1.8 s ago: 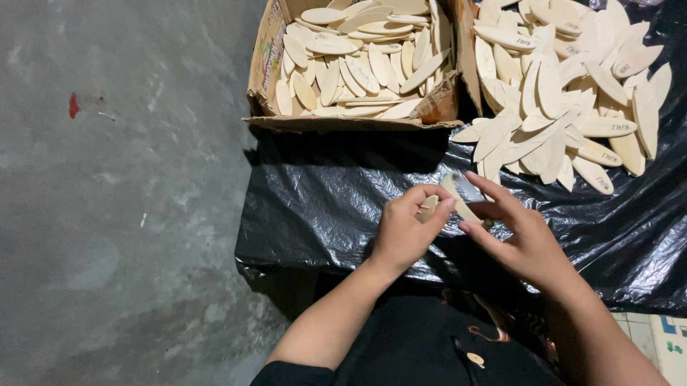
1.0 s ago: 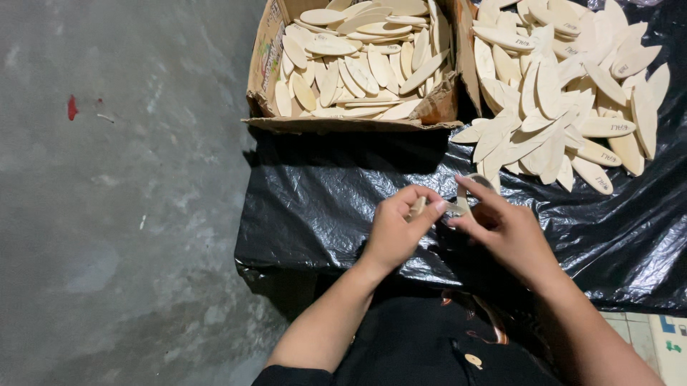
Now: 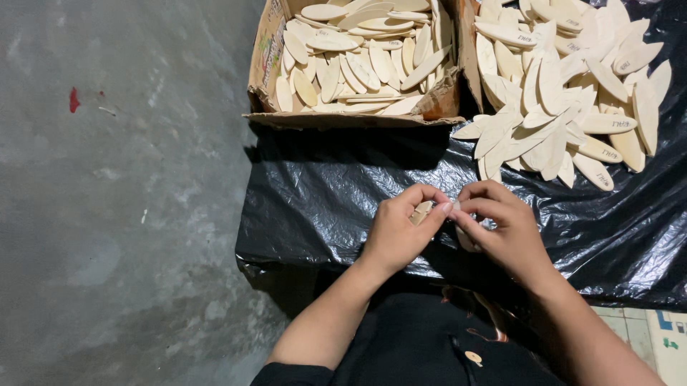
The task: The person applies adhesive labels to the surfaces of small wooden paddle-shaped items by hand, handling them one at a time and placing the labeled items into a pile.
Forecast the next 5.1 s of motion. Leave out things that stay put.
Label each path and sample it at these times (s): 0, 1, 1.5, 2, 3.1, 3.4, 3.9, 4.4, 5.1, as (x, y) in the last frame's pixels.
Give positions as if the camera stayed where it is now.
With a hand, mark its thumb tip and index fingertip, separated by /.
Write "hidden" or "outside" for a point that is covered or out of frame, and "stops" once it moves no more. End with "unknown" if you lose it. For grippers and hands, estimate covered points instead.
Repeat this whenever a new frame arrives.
roll of adhesive tape: (468, 227) (475, 272) (476, 263) (480, 266) (484, 281) (485, 280) (478, 269) (488, 275) (478, 269)
leaf-shaped wooden paddle: (422, 212) (428, 198) (453, 213) (454, 218) (454, 236) (452, 234) (447, 220) stops
left hand: (448, 206)/(447, 200) (437, 195)/(446, 162) (452, 203)/(463, 180) (454, 209)/(468, 191) (452, 222)/(469, 223) (448, 211)/(474, 221) (446, 200)/(470, 200) (452, 208)/(474, 205) (449, 207)/(470, 196)
right hand: (452, 215)/(451, 214) (454, 220)/(450, 227) (455, 208)/(452, 219) (456, 212)/(456, 226) (456, 237)/(470, 254) (459, 229)/(476, 255) (454, 220)/(444, 227) (460, 218)/(461, 245) (454, 225)/(448, 206)

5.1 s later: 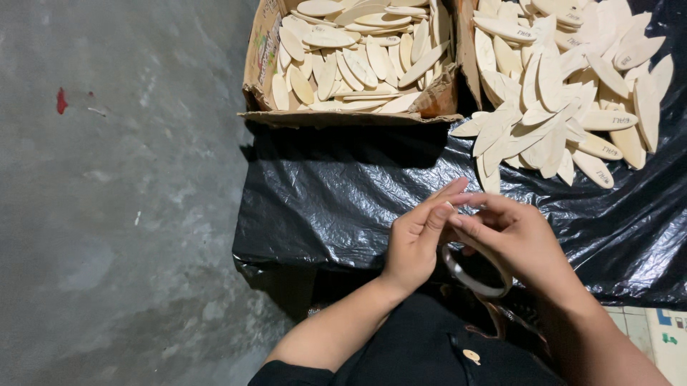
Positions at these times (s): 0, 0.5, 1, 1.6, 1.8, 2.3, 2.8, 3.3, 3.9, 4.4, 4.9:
roll of adhesive tape: (477, 268) (480, 264) (484, 281) (472, 263) (469, 253) (463, 250) (457, 232) (468, 231) (466, 221) (455, 224) hidden
leaf-shaped wooden paddle: (447, 223) (450, 217) (453, 226) (448, 213) (442, 207) (441, 204) (430, 201) (428, 204) (437, 201) (415, 194) (418, 205)
left hand: (447, 207)/(468, 195) (449, 206)/(455, 202) (450, 211)/(460, 214) (449, 205)/(456, 205) (443, 199)/(447, 194) (446, 198)/(447, 187) (430, 191)/(431, 182) (428, 193)/(430, 182) (447, 206)/(441, 180) (418, 187)/(421, 178) (425, 198)/(425, 190)
right hand: (453, 224)/(447, 205) (460, 222)/(472, 206) (460, 228)/(475, 222) (460, 224)/(470, 208) (454, 232)/(460, 213) (462, 237)/(456, 211) (458, 233)/(450, 214) (462, 245)/(445, 211) (457, 241)/(448, 206) (445, 234)/(441, 203) (463, 243)/(437, 207)

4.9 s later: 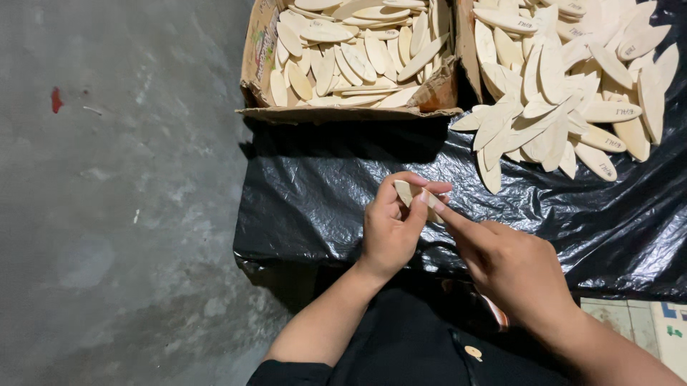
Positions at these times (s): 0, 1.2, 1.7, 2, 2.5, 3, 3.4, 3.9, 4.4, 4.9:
roll of adhesive tape: hidden hidden (466, 223) (478, 223) (478, 227) (473, 211) (479, 204) (492, 217) (488, 223) (478, 215)
leaf-shaped wooden paddle: (418, 202) (426, 208) (432, 211) (421, 204) (418, 210) (419, 202) (411, 200) (410, 204) (411, 207) (411, 198)
left hand: (425, 194)/(424, 186) (433, 205)/(435, 194) (448, 211)/(440, 193) (428, 201)/(421, 187) (426, 207)/(415, 197) (430, 203)/(417, 177) (431, 196)/(440, 180) (431, 202)/(441, 194) (435, 207)/(441, 199) (446, 205)/(436, 188)
right hand: (463, 239)/(437, 203) (466, 256)/(445, 213) (469, 253)/(449, 216) (464, 246)/(456, 216) (466, 246)/(449, 214) (459, 223)/(453, 202) (457, 217)/(454, 196) (465, 243)/(454, 216) (466, 245)/(457, 215) (467, 236)/(456, 207)

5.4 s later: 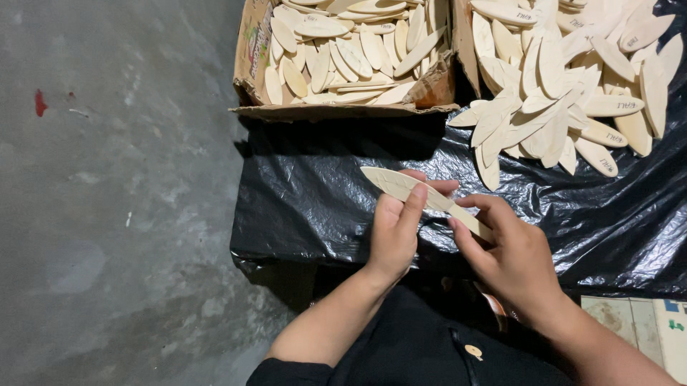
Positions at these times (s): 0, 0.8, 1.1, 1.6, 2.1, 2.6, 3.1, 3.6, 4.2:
roll of adhesive tape: (472, 222) (470, 210) (465, 205) (457, 197) (455, 197) (454, 197) (453, 198) (460, 185) (468, 183)
leaf-shaped wooden paddle: (406, 189) (412, 186) (397, 182) (403, 176) (394, 198) (410, 204) (429, 212) (425, 210) (550, 77)
left hand: (421, 185)/(425, 180) (444, 189)/(443, 194) (434, 182)/(431, 181) (437, 208)/(436, 192) (425, 217)/(437, 209) (428, 211)/(429, 208) (425, 195)/(412, 173) (428, 194)/(428, 176) (523, 71)/(486, 36)
right hand: (456, 226)/(460, 204) (453, 212)/(445, 176) (448, 202)/(443, 189) (442, 208)/(445, 196) (435, 219)/(439, 215) (436, 207)/(435, 203) (420, 243)/(433, 227) (434, 214)/(438, 198) (437, 209)/(443, 204)

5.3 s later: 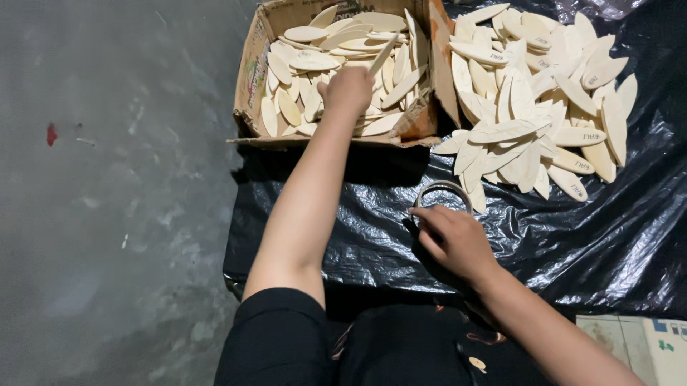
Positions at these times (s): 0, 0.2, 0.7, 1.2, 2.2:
roll of adhesive tape: (443, 204) (447, 200) (472, 216) (458, 244) (446, 221)
leaf-shaped wooden paddle: (381, 57) (381, 43) (396, 216) (405, 245) (400, 249)
left hand: (366, 76)/(370, 93) (383, 76)/(394, 85) (382, 202)/(384, 194) (421, 245)/(439, 224) (431, 240)/(429, 239)
right hand: (421, 231)/(412, 213) (430, 223)/(420, 208) (490, 217)/(482, 205) (459, 251)/(490, 182) (422, 245)/(437, 172)

